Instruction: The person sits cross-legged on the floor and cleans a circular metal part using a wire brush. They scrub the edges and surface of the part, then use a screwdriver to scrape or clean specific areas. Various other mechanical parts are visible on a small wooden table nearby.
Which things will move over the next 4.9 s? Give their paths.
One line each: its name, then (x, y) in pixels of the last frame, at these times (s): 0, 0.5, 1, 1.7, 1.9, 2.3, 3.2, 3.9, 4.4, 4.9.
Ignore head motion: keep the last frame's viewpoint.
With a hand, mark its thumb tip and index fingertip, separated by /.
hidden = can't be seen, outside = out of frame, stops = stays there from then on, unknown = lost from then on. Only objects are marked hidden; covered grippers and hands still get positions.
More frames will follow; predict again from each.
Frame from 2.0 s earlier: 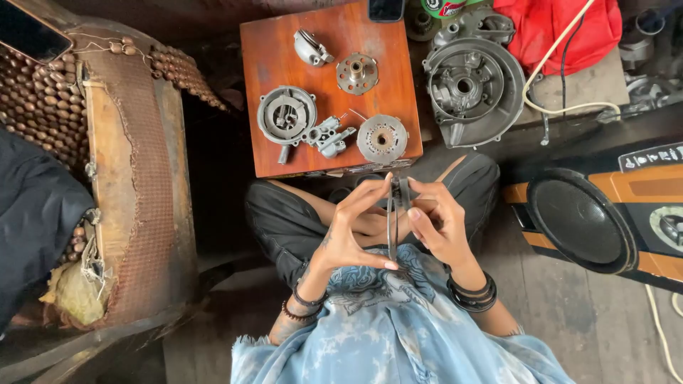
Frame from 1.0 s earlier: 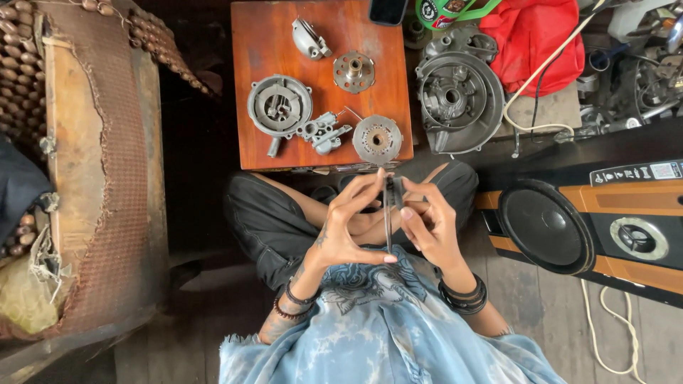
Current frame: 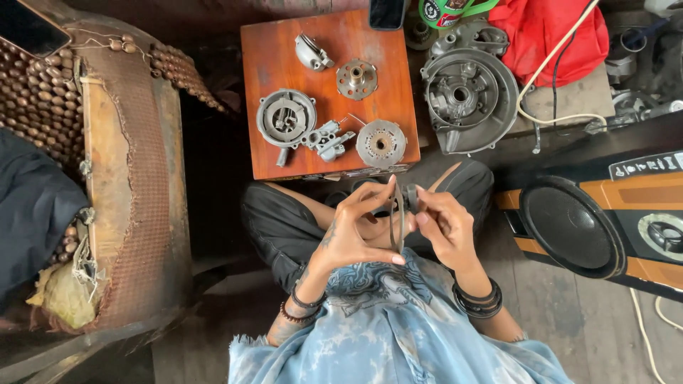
flat metal ring plate: (397, 219) (393, 218) (381, 218) (376, 218) (361, 203) (380, 211) (390, 228) (370, 204) stops
dark wire brush: (414, 204) (407, 198) (399, 205) (396, 210) (390, 228) (400, 208) (413, 203) (395, 225) (397, 222) (396, 217)
left hand: (405, 263)/(392, 176) (399, 262)/(393, 180) (389, 261)/(382, 178) (388, 261)/(370, 171) (381, 248)/(350, 155) (392, 256)/(378, 163) (391, 277)/(400, 189) (382, 251)/(380, 178) (389, 252)/(379, 166) (385, 245)/(381, 181)
right hand: (418, 213)/(415, 191) (415, 210)/(411, 188) (402, 211)/(395, 193) (400, 214)/(391, 193) (390, 227)/(377, 210) (398, 210)/(390, 189) (410, 203)/(403, 183) (393, 226)/(382, 209) (393, 224)/(383, 207) (392, 218)/(381, 199)

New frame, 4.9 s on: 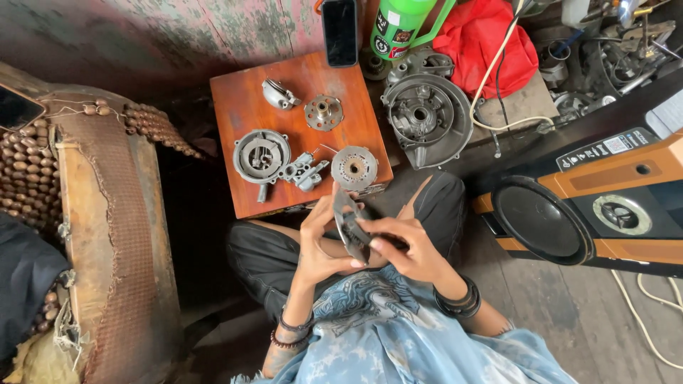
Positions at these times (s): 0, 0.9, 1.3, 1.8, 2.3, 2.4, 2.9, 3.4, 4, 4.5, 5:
flat metal ring plate: (350, 226) (355, 229) (357, 236) (339, 237) (328, 225) (321, 224) (317, 236) (341, 237) (351, 229) (353, 229) (347, 238)
dark wire brush: (376, 236) (381, 243) (378, 231) (367, 235) (364, 245) (362, 248) (369, 238) (384, 241) (388, 261) (393, 252) (389, 236)
left hand: (368, 264)/(357, 204) (371, 269)/(361, 209) (373, 275)/(363, 208) (360, 274)/(346, 210) (357, 263)/(305, 187) (346, 259)/(295, 189) (334, 282)/(296, 190) (358, 282)/(326, 194) (373, 270)/(333, 188) (375, 274)/(335, 188) (360, 291)/(332, 192)
right hand: (373, 237)/(360, 221) (380, 244)/(365, 232) (376, 233)/(361, 217) (362, 239)/(346, 224) (365, 248)/(347, 234) (365, 249)/(345, 235) (375, 240)/(355, 226) (391, 245)/(375, 234) (391, 260)/(377, 254) (397, 250)/(379, 242) (391, 240)/(375, 226)

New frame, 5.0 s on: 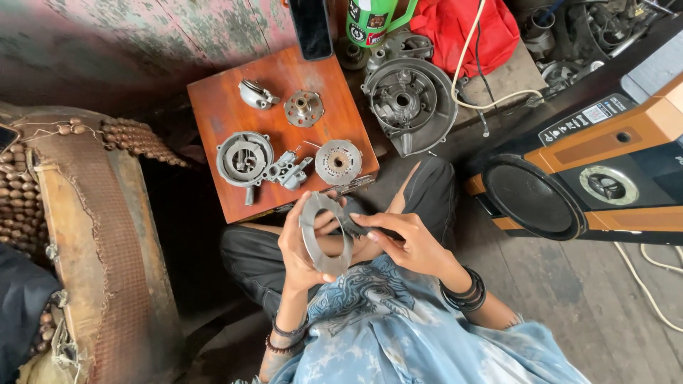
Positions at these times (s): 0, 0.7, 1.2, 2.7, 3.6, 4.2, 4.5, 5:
flat metal ring plate: (324, 235) (311, 241) (307, 243) (350, 239) (322, 241) (324, 243) (329, 246) (331, 245)
dark wire brush: (369, 229) (349, 223) (344, 223) (369, 222) (347, 239) (351, 238) (353, 226) (357, 228)
left hand: (339, 287)/(308, 190) (319, 291)/(295, 197) (323, 290)/(290, 200) (367, 284)/(353, 199) (344, 281)/(313, 198) (345, 282)/(317, 199) (351, 290)/(326, 206) (349, 292)/(339, 210)
right hand: (372, 233)/(354, 221) (353, 226)/(336, 209) (345, 221)/(329, 205) (367, 226)/(351, 209) (347, 241)/(329, 227) (350, 239)/(334, 224) (352, 229)/(338, 210) (354, 230)/(338, 215)

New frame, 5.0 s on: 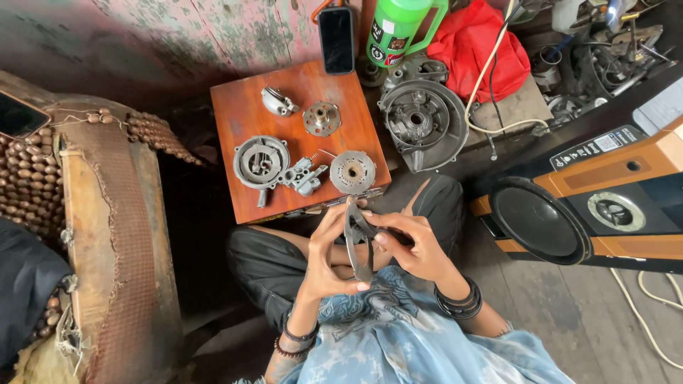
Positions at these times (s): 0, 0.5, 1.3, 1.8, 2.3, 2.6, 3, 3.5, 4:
flat metal ring plate: (359, 243) (364, 242) (361, 241) (360, 241) (365, 243) (366, 242) (361, 238) (354, 245) (337, 237)
dark wire brush: (381, 229) (384, 231) (380, 223) (378, 223) (381, 223) (385, 237) (385, 251) (382, 239) (371, 247)
left hand: (375, 289)/(367, 210) (383, 288)/(366, 208) (379, 282)/(367, 208) (378, 282)/(366, 217) (381, 288)/(372, 213) (384, 283)/(376, 215) (378, 281)/(376, 222) (370, 286)/(365, 226) (357, 277)/(347, 214)
right hand: (377, 232)/(364, 215) (380, 234)/(368, 218) (375, 223)/(366, 208) (375, 225)/(364, 209) (382, 226)/(373, 210) (383, 240)/(373, 224) (383, 251)/(374, 238) (380, 241)/(375, 227) (367, 247)/(362, 235)

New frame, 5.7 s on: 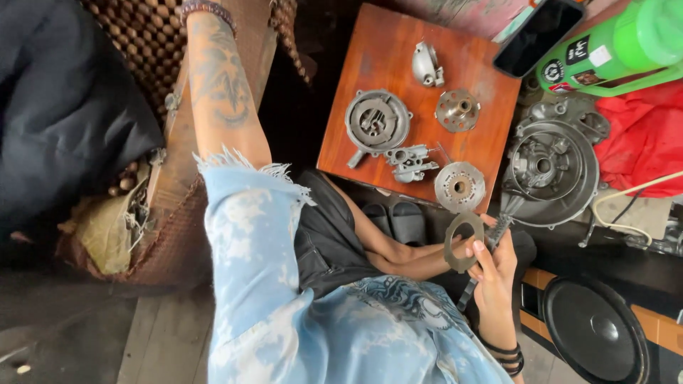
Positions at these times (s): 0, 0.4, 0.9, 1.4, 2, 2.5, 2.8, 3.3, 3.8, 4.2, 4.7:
flat metal ring plate: (463, 241) (456, 239) (432, 244) (415, 275) (417, 252) (465, 300) (456, 291) (437, 254) (454, 283) (458, 297) (450, 284)
dark wire brush: (487, 254) (479, 253) (467, 265) (454, 280) (467, 266) (483, 271) (481, 272) (466, 285) (463, 283) (463, 285) (464, 277)
left hand: (317, 6)/outside outside (325, 98)/(291, 69) (373, 243)/(426, 252) (389, 236)/(427, 230) (464, 318)/(487, 255) (449, 286)/(477, 241) (409, 238)/(449, 219) (430, 296)/(466, 233) (441, 311)/(479, 252) (434, 294)/(467, 238)
right hand: (479, 241)/(485, 215) (471, 240)/(476, 214) (467, 249)/(466, 225) (449, 268)/(448, 250) (477, 271)/(482, 245) (488, 281)/(501, 258) (488, 284)/(497, 260) (468, 293)/(475, 269) (463, 291)/(468, 270) (467, 293)/(474, 272) (466, 285)/(474, 264)

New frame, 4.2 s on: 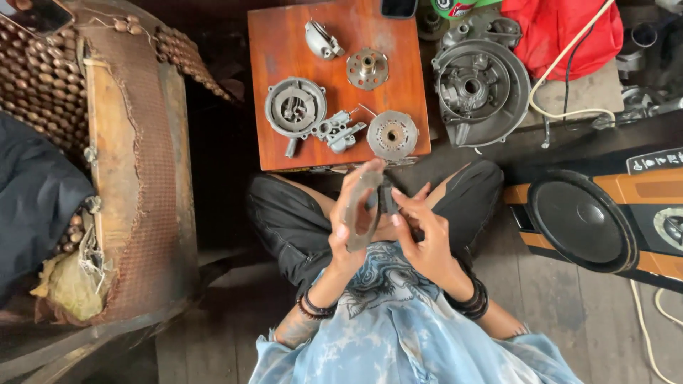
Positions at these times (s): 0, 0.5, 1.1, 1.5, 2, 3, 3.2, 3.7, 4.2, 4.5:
flat metal ring plate: (363, 210) (364, 206) (383, 214) (384, 208) (383, 209) (397, 224) (399, 218) (389, 225) (389, 228) (399, 231)
dark wire brush: (393, 207) (393, 201) (404, 207) (400, 229) (396, 235) (414, 212) (409, 235) (408, 232) (408, 233) (415, 212)
left hand: (343, 225)/(373, 165) (342, 216)/(371, 162) (379, 250)/(392, 182) (377, 245)/(388, 179) (378, 249)/(385, 177) (400, 273)/(401, 186) (397, 261)/(402, 186) (389, 276)/(394, 190) (393, 281)/(393, 189) (399, 282)/(400, 192)
right hand: (401, 214)/(395, 191) (401, 208)/(395, 185) (408, 213)/(406, 190) (398, 234)/(396, 212) (397, 239)/(395, 217) (416, 224)/(417, 200) (409, 241)/(409, 220) (409, 241)/(410, 217) (409, 241)/(410, 220) (419, 223)/(420, 199)

